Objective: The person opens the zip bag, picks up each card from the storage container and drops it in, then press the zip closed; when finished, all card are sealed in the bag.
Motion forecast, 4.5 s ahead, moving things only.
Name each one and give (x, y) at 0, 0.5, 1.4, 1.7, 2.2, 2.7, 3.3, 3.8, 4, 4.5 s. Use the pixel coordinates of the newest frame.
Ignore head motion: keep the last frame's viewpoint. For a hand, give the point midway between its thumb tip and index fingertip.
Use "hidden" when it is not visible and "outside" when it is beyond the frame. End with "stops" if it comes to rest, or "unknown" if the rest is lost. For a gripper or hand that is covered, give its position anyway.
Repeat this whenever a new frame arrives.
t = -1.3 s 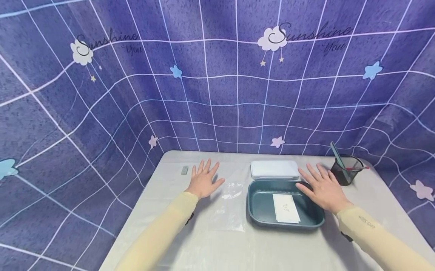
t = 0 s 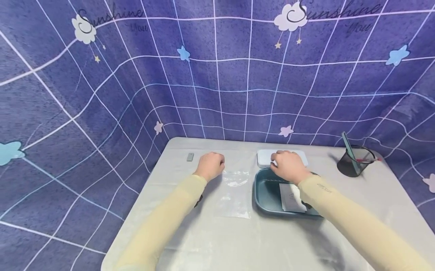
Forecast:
clear plastic zip bag: (235, 194) (235, 194) (234, 195) (234, 196) (234, 182) (239, 177) (239, 177) (238, 179) (236, 178) (236, 182)
left hand: (217, 165) (219, 167) (219, 173) (219, 172) (221, 162) (226, 159) (228, 164) (226, 166) (222, 164) (229, 177)
right hand: (268, 163) (247, 165) (242, 173) (241, 174) (239, 164) (244, 162) (245, 170) (242, 176) (242, 177) (240, 180)

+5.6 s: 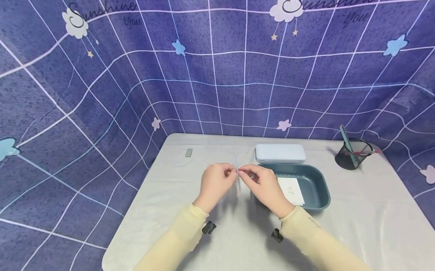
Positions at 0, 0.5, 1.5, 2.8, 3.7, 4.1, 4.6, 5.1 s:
clear plastic zip bag: (238, 179) (241, 182) (245, 181) (249, 180) (246, 177) (243, 181) stops
left hand: (231, 172) (237, 175) (231, 174) (238, 165) (229, 166) (220, 178) (215, 183) (225, 179)
right hand: (235, 172) (237, 173) (253, 174) (253, 176) (258, 178) (257, 180) (253, 181) (251, 180)

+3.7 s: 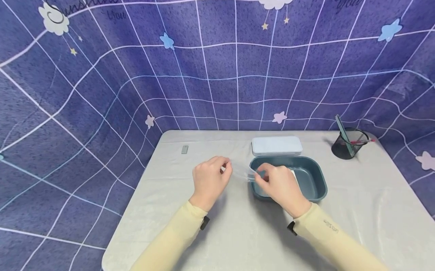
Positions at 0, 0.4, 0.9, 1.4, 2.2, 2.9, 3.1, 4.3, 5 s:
clear plastic zip bag: (241, 173) (238, 177) (234, 179) (236, 180) (239, 177) stops
white paper card: (294, 176) (294, 176) (294, 176) (294, 176) (294, 176) (294, 176) (294, 176) (294, 176) (288, 185)
left hand: (223, 163) (215, 175) (209, 180) (220, 175) stops
right hand: (253, 173) (252, 175) (248, 177) (246, 175) (247, 170) (245, 170) (249, 168) (282, 174) (281, 181)

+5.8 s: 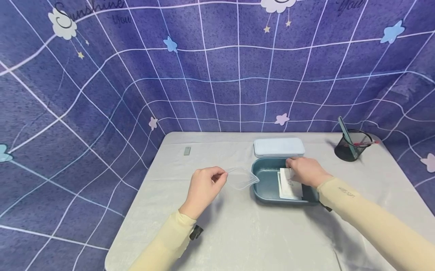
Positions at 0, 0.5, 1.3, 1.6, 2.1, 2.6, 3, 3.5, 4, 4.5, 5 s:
white paper card: (291, 183) (291, 181) (278, 167) (269, 166) (250, 177) (241, 176) (237, 178) (237, 177) (238, 177) (241, 177) (244, 180)
right hand: (286, 175) (292, 172) (285, 166) (278, 167) (257, 176) (250, 177) (238, 178) (238, 181) (239, 181) (245, 174) (266, 165)

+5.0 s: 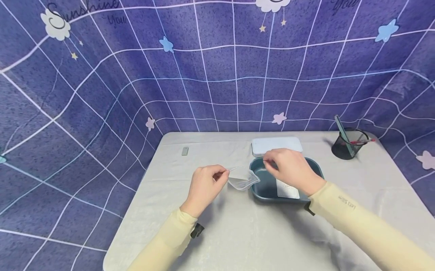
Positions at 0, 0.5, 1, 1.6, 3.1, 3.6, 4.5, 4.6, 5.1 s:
white paper card: (287, 188) (287, 188) (287, 188) (284, 185) (283, 181) (277, 175) (258, 169) (255, 170) (240, 176)
right hand: (263, 164) (278, 166) (285, 173) (281, 180) (284, 172) (282, 169) (260, 169) (257, 171) (249, 179)

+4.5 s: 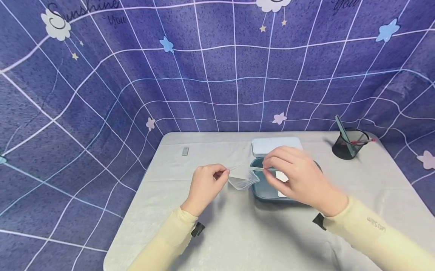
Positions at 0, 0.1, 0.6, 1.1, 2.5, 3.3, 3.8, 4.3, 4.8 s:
white paper card: (260, 169) (257, 171) (243, 177) stops
right hand: (260, 169) (257, 172) (250, 179) (243, 177) (241, 178) (271, 164) (284, 175) (283, 179) (284, 180)

